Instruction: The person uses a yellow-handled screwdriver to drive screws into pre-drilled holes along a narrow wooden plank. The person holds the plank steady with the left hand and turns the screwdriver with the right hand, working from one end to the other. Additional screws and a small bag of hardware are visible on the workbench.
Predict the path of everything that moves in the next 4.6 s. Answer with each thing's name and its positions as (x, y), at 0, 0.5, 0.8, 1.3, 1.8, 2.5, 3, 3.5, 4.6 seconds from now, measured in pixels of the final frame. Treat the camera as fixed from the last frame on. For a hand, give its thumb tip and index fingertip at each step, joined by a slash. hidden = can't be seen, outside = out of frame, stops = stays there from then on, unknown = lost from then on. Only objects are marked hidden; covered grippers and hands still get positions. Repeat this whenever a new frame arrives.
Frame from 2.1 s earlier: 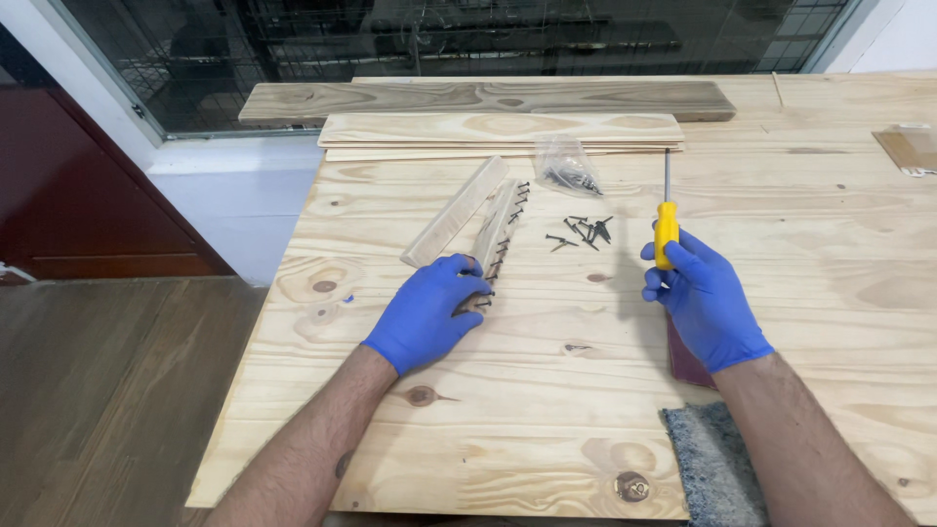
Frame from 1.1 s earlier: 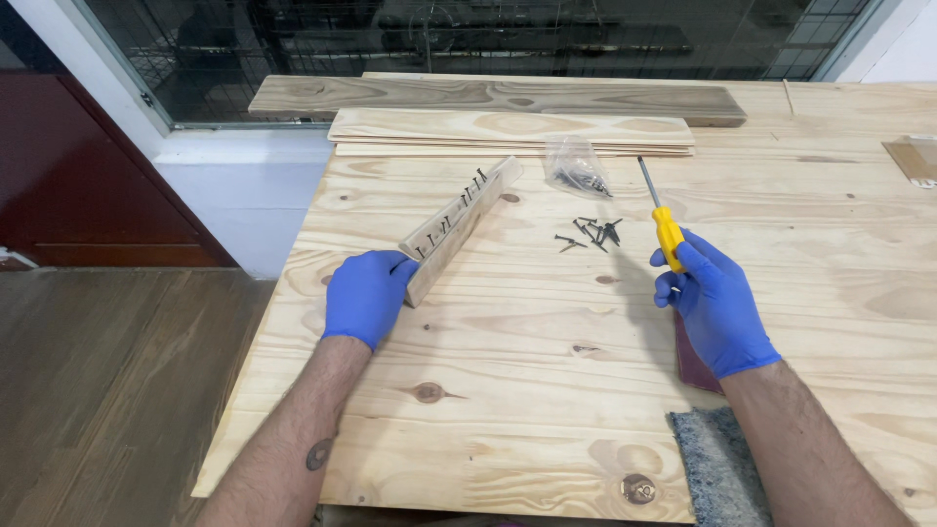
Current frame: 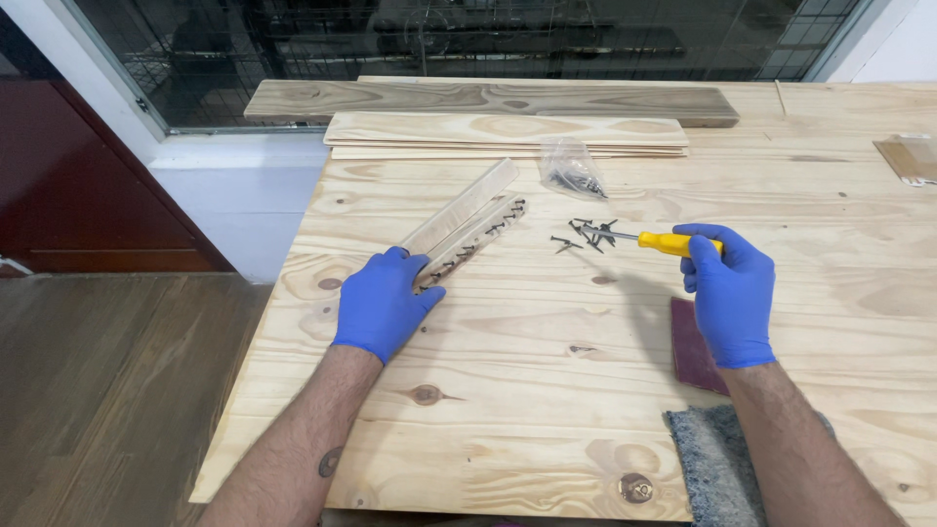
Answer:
yellow-handled screwdriver: (650, 240) (637, 250) (635, 251) (616, 259) (589, 273) (596, 272) (587, 282) (590, 279) (573, 288)
narrow wooden plank studded with screws: (468, 242) (468, 241) (468, 241) (485, 258) stops
black screw: (564, 247) (564, 247) (554, 251) (539, 261) (509, 282) (514, 283) (491, 293) (487, 288) (477, 287)
left hand: (441, 291)/(426, 272) (434, 296)/(423, 276) (436, 298)/(423, 273) (460, 318)/(444, 292) (500, 331)/(487, 291) (497, 331)/(483, 292) (506, 325)/(492, 278) (490, 301)/(483, 294) (475, 295)/(479, 288)
right hand: (700, 244)/(677, 230) (681, 251)/(670, 241) (682, 252)/(669, 247) (670, 260)/(654, 250) (635, 275)/(619, 265) (644, 267)/(623, 265) (646, 277)/(620, 272) (650, 276)/(626, 269) (628, 300)/(611, 281)

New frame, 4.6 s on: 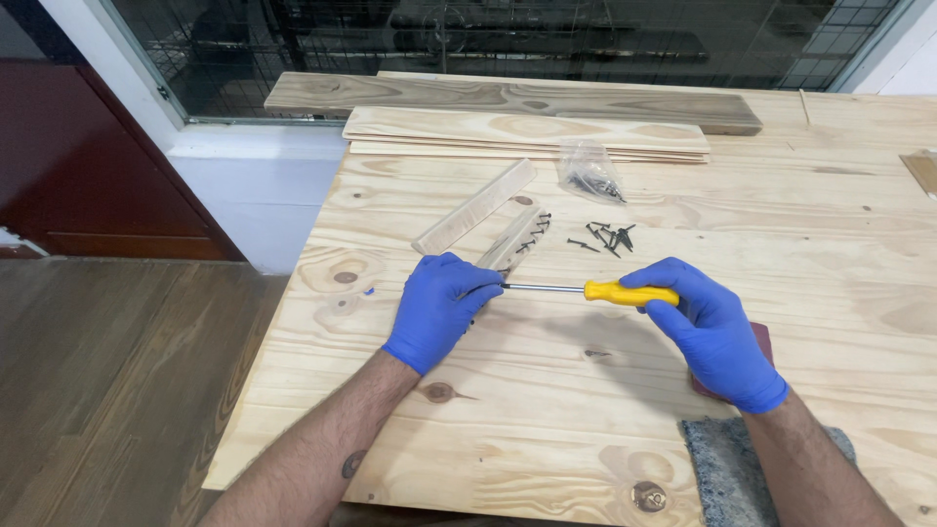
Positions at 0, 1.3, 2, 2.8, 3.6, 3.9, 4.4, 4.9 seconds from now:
yellow-handled screwdriver: (596, 291) (611, 275) (603, 285) (602, 290) (597, 284) stops
black screw: (498, 285) (517, 253) (520, 268) stops
left hand: (496, 294)/(500, 287) (500, 321)/(486, 274) (486, 316)/(481, 283) stops
right hand: (653, 305)/(636, 286) (640, 302)/(633, 276) (634, 312)/(630, 289) (639, 290)/(630, 287) (637, 296)/(636, 280) (637, 297)/(632, 283) (637, 295)/(628, 254) (638, 298)/(627, 263)

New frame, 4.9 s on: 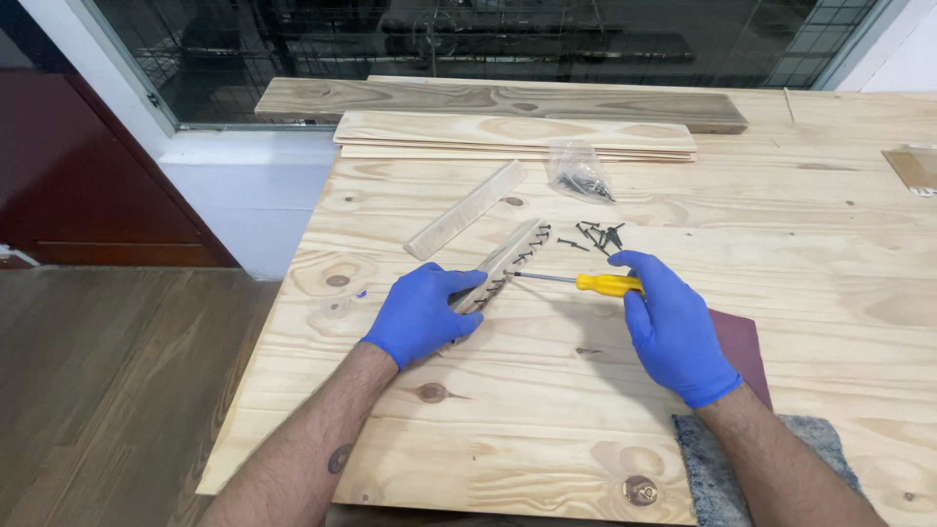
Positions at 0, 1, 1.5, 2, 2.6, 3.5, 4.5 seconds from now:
right hand: (630, 296)/(618, 261) (619, 292)/(611, 276) (605, 295)/(603, 278) (619, 302)/(604, 263) (621, 302)/(603, 273) (623, 287)/(609, 259) (615, 297)/(601, 280)

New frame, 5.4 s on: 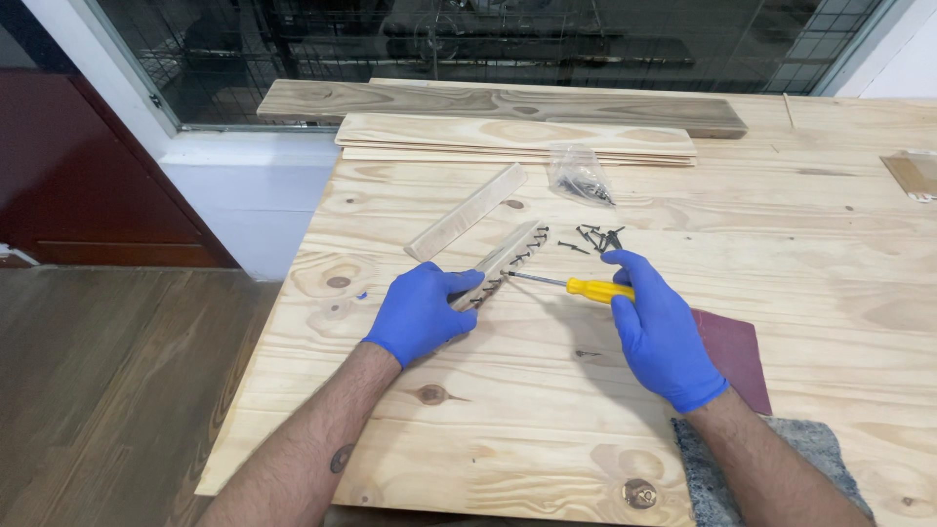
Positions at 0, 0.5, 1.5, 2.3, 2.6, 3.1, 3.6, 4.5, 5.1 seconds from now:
yellow-handled screwdriver: (575, 285) (576, 287) (585, 287) (568, 294) (572, 295) (569, 300) (583, 289) (670, 227) (653, 237)
narrow wooden plank studded with screws: (492, 268) (493, 269) (496, 271) (493, 270) (493, 271) (495, 270) (494, 270) (474, 276) (509, 366)
left hand: (466, 317)/(473, 280) (464, 316)/(473, 280) (465, 319)/(476, 282) (459, 314)/(470, 279) (460, 314)/(470, 280) (461, 314)/(473, 279) (461, 317)/(472, 280) (419, 303)/(430, 279) (475, 312)/(483, 279)
right hand: (619, 294)/(607, 271) (614, 290)/(599, 280) (631, 287)/(617, 273) (604, 307)/(592, 276) (602, 293)/(585, 290) (587, 314)/(576, 285) (622, 279)/(604, 291) (706, 251)/(682, 248) (679, 267)/(666, 246)

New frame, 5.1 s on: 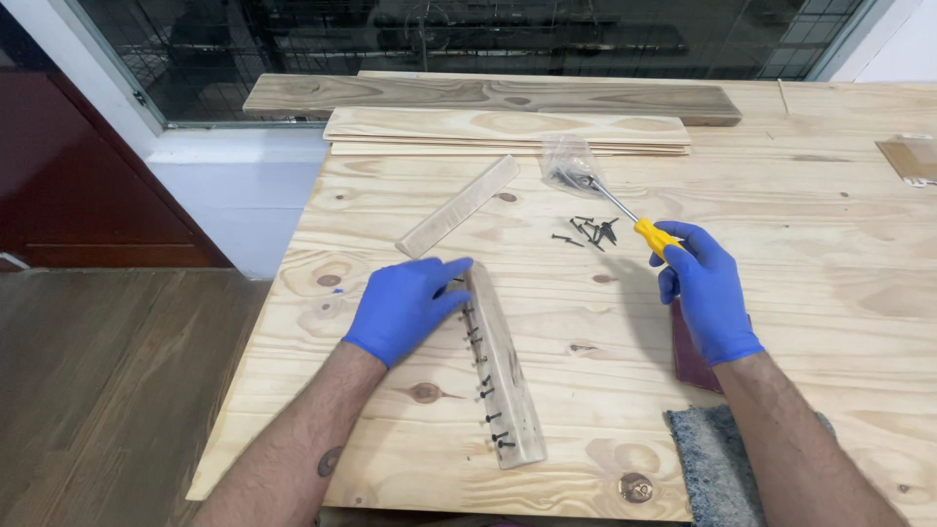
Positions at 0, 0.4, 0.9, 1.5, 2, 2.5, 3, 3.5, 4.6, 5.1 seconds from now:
yellow-handled screwdriver: (644, 227) (600, 250) (598, 255) (609, 251) (586, 275) (578, 286) (568, 290) (568, 290) (599, 271) (612, 276)
narrow wooden plank studded with screws: (501, 360) (503, 360) (504, 359) (505, 358) (491, 355) (491, 355) (491, 355) (491, 355) (490, 356) (478, 376)
black screw: (559, 237) (559, 237) (560, 236) (559, 236) (498, 268) (483, 279) (473, 283) (471, 289) (510, 248) (521, 281)
left hand: (466, 306)/(474, 272) (485, 319)/(482, 287) (499, 354)/(499, 315) (495, 343)/(495, 312) (496, 315)/(486, 268) (484, 293)/(479, 285) (473, 292)/(477, 281) (471, 294)/(477, 291) (486, 325)/(478, 288) (485, 337)/(484, 298)
right hand: (671, 256)/(658, 236) (621, 268)/(621, 243) (612, 280)/(615, 256) (620, 273)/(626, 250) (630, 286)/(629, 262) (628, 293)/(618, 274) (615, 309)/(602, 285) (610, 315)/(591, 286) (624, 300)/(616, 271) (648, 297)/(630, 277)

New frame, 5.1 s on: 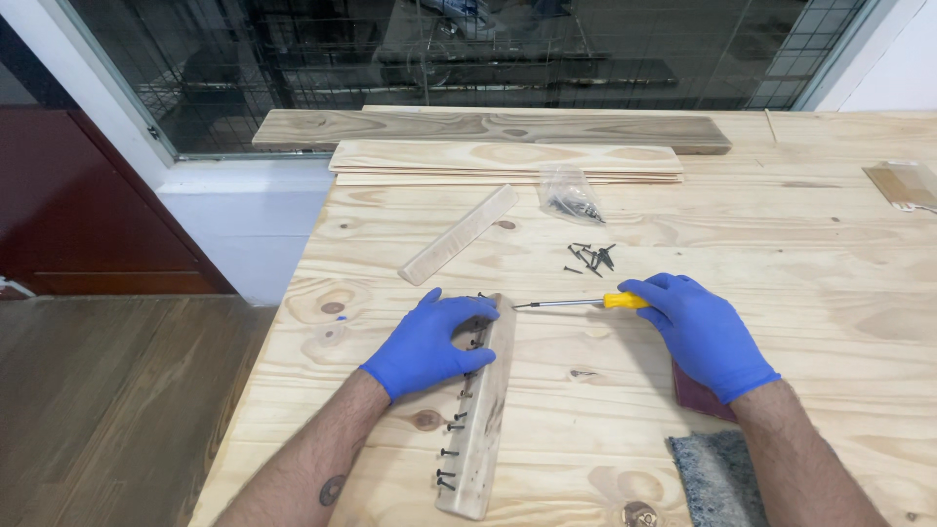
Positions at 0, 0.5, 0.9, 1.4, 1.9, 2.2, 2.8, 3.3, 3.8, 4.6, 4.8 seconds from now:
yellow-handled screwdriver: (612, 300) (611, 302) (609, 302) (608, 297) (604, 288) (603, 290) (606, 292) (595, 296) (585, 294) (604, 290) (604, 290)
black screw: (523, 306) (520, 311) (519, 311) (519, 309) (519, 308) (520, 310) (521, 310) (509, 308) (502, 303) (521, 306) (522, 303)
left hand: (489, 361)/(487, 323) (491, 366)/(490, 324) (490, 365)/(488, 325) (491, 361)/(491, 323) (492, 362)/(491, 324) (490, 361)/(491, 324) (491, 361)/(490, 323) (500, 342)/(499, 318) (481, 315)/(489, 299) (513, 311)/(518, 299) (517, 309)/(518, 303)
right hand: (648, 321)/(630, 301) (648, 323)/(630, 303) (646, 323)/(628, 302) (646, 309)/(628, 291) (645, 286)/(641, 275) (653, 275)/(640, 264) (657, 277)/(638, 264) (640, 276)/(629, 277) (629, 281)/(616, 284) (651, 269)/(637, 274) (653, 269)/(638, 273)

